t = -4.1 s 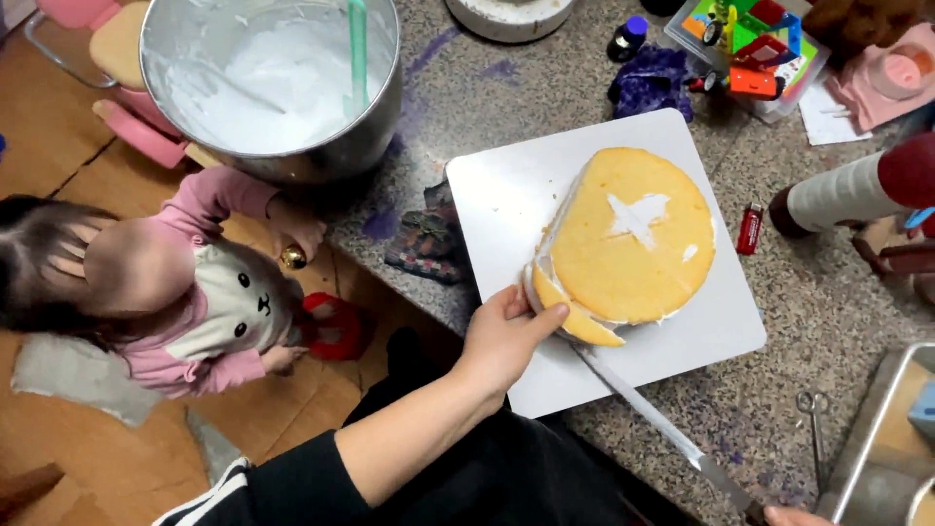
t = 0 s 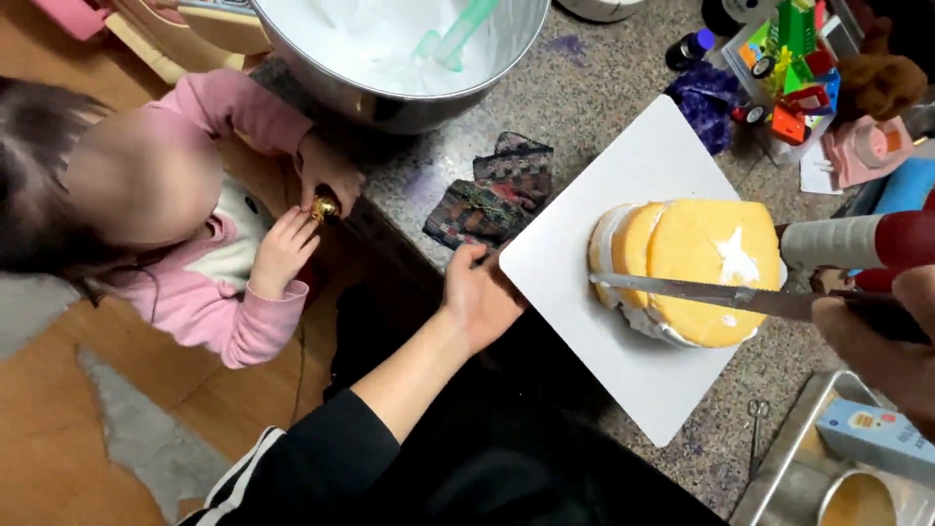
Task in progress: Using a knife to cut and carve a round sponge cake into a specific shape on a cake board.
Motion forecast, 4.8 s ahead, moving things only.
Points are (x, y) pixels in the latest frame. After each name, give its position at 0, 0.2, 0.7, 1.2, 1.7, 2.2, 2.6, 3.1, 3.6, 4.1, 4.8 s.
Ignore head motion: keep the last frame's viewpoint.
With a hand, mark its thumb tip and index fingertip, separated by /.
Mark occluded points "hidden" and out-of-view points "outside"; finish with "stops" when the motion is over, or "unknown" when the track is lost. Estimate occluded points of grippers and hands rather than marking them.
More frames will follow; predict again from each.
long serrated knife with black handle: (760, 300) (767, 298) (766, 288) (781, 307) (772, 276) (764, 281) (777, 270) (768, 303) (768, 307) (766, 283) (780, 277)
white square cake board: (650, 270) (655, 274) (652, 274) (652, 271) (649, 271) (649, 272) (654, 272) (656, 277) (659, 270) (664, 269) (668, 278)
curved sponge cake slice: (625, 251) (628, 246) (633, 229) (631, 223) (632, 222) (630, 222) (637, 220) (635, 227) (626, 261) (632, 287) (648, 313)
left hand: (488, 249)/(518, 242) (481, 239)/(507, 236) (507, 247)/(534, 249) (500, 240)/(530, 232) (503, 246)/(530, 236) (501, 241)/(529, 233) (507, 241)/(537, 234) (512, 251)/(537, 245) (523, 277)/(566, 275) (535, 292)/(576, 302) (530, 268)/(564, 278)
right hand: (900, 294)/(828, 300) (886, 307)/(879, 250) (863, 370)/(888, 265) (852, 320)/(865, 329) (837, 292)/(894, 298) (904, 292)/(887, 273) (832, 281)/(904, 287) (866, 303)/(857, 295) (838, 313)/(895, 317) (858, 282)/(852, 266) (888, 270)/(906, 287)

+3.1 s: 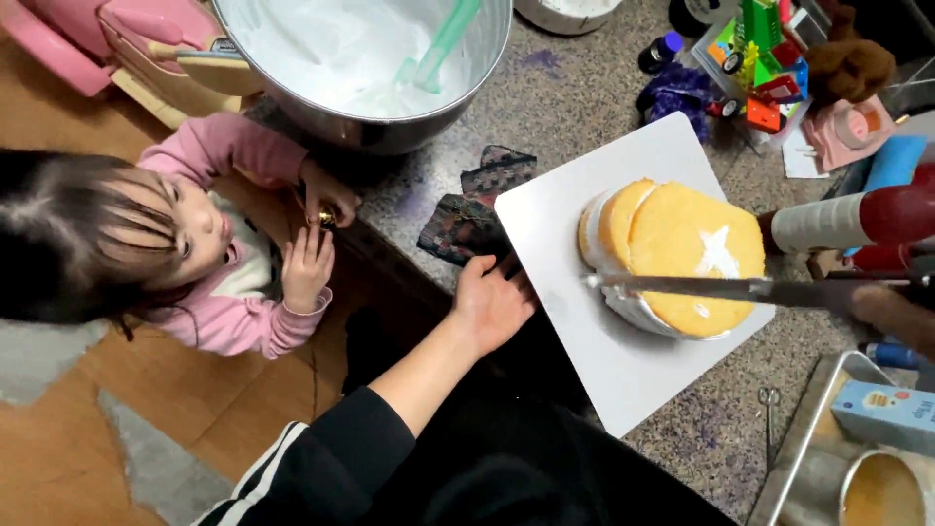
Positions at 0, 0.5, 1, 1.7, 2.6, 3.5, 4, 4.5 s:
long serrated knife with black handle: (767, 291) (745, 289) (728, 262) (742, 255) (762, 221) (819, 217) (781, 287) (659, 343)
white square cake board: (640, 270) (643, 263) (649, 262) (654, 270) (649, 270) (650, 268) (657, 272) (667, 273)
curved sponge cake slice: (615, 224) (610, 257) (619, 283) (637, 307) (649, 318) (704, 343) (762, 321) (785, 268)
left hand: (499, 256)/(523, 249) (511, 281)/(554, 276) (525, 295)/(566, 302) (518, 272)/(552, 279) (535, 296)/(573, 310) (518, 287)/(552, 309) (511, 261)/(542, 269) (519, 307)/(554, 316)
right hand: (865, 283)/(855, 276) (811, 287)/(865, 287) (811, 253)/(805, 238) (839, 239)/(860, 254) (851, 231)/(823, 217) outside (787, 437)/(800, 387) (677, 459)/(688, 417)

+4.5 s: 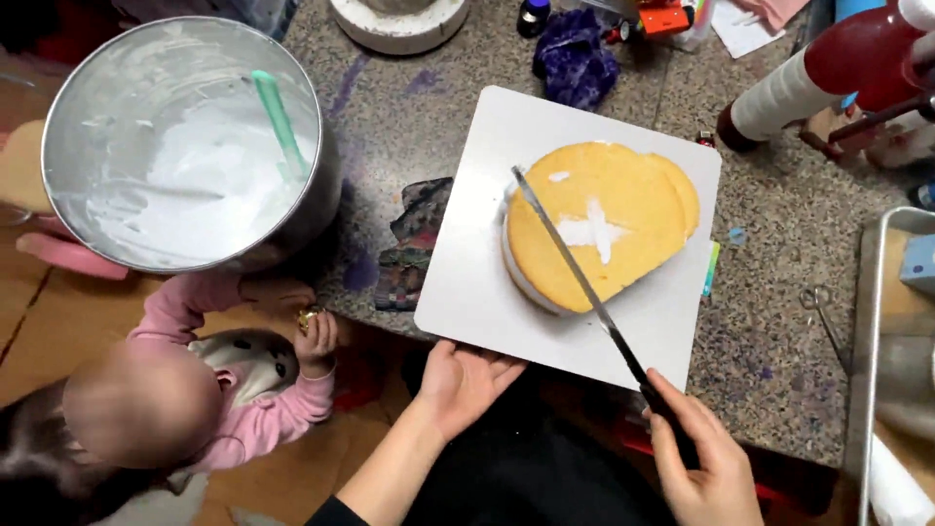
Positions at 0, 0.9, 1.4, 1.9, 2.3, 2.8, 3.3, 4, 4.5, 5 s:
long serrated knife with black handle: (599, 310) (685, 313) (654, 287) (774, 348) (625, 297) (602, 328) (607, 337) stops
left hand: (466, 326)/(508, 317) (466, 339)/(499, 332) (463, 339)/(507, 335) (476, 360)/(506, 365) (516, 315)/(503, 278) (540, 296)/(510, 244) (548, 301)/(515, 251) stops
right hand: (654, 422)/(652, 374) (783, 444)/(761, 399) (715, 394)/(703, 355) (809, 480)/(797, 432) (671, 409)/(678, 367) (656, 431)/(654, 387) (665, 431)/(660, 389) (663, 437)/(660, 392) (667, 439)/(665, 392) (669, 431)/(668, 383)

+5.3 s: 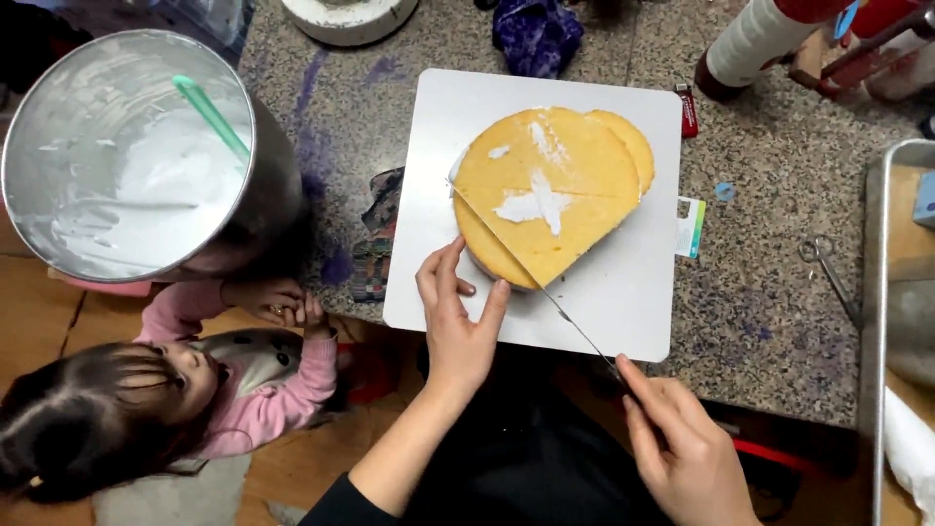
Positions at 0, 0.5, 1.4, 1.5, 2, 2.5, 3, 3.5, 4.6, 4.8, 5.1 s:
long serrated knife with black handle: (565, 316) (566, 317) (563, 315) (554, 305) (563, 314) (566, 316) (572, 327) (570, 326) (544, 306) (574, 342) (629, 379)
right hand: (630, 408)/(622, 362) (631, 411)/(624, 364) (629, 409)/(622, 360) (618, 397)/(611, 349) (626, 404)/(618, 357) (629, 403)/(622, 359) (627, 412)/(621, 368) (621, 409)/(616, 365) (588, 375)/(581, 334) (630, 423)/(623, 377) (721, 482)/(711, 438)

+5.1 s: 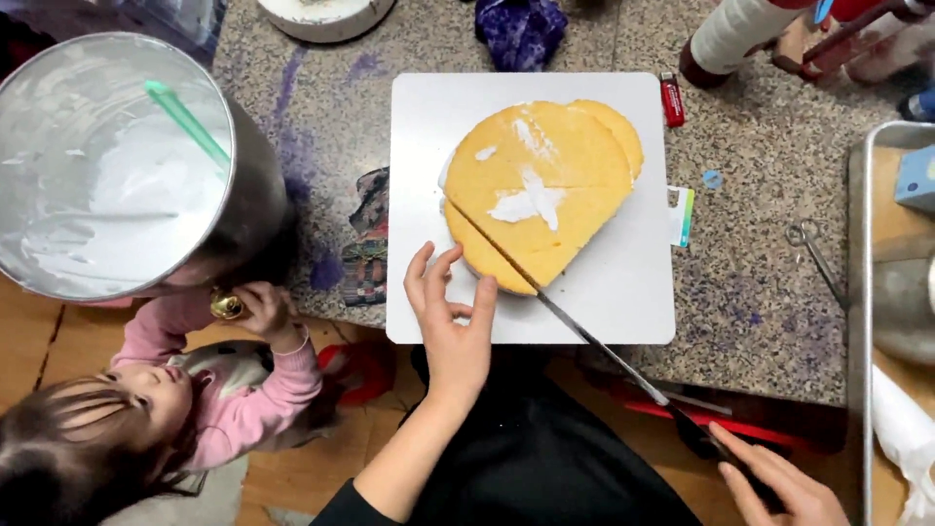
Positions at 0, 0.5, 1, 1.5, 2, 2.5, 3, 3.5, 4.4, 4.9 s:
long serrated knife with black handle: (628, 370) (610, 370) (554, 330) (556, 333) (563, 340) (555, 353) stops
curved sponge cake slice: (618, 129) (618, 129) (618, 129) (618, 129) (618, 129) (556, 93) (511, 94) (503, 96) stops
curved sponge cake slice: (481, 254) (481, 256) (462, 234) (463, 247) (469, 260) (456, 283) (456, 274) (452, 264) (463, 250) (467, 250)
left hand: (489, 282)/(461, 250) (485, 276)/(454, 253) (476, 274)/(452, 252) (452, 266)/(443, 260) (459, 286)/(449, 276) (444, 304)/(437, 296) (444, 289)/(437, 283) (442, 281)/(435, 274) (452, 261)/(445, 254) (454, 265)/(449, 253)
right hand: (722, 467)/(711, 424) (695, 453)/(676, 415) (625, 406)/(611, 371) (629, 415)/(617, 380) (639, 414)/(625, 383) (637, 424)/(621, 390) (625, 434)/(610, 401) (620, 431)/(606, 393) stops

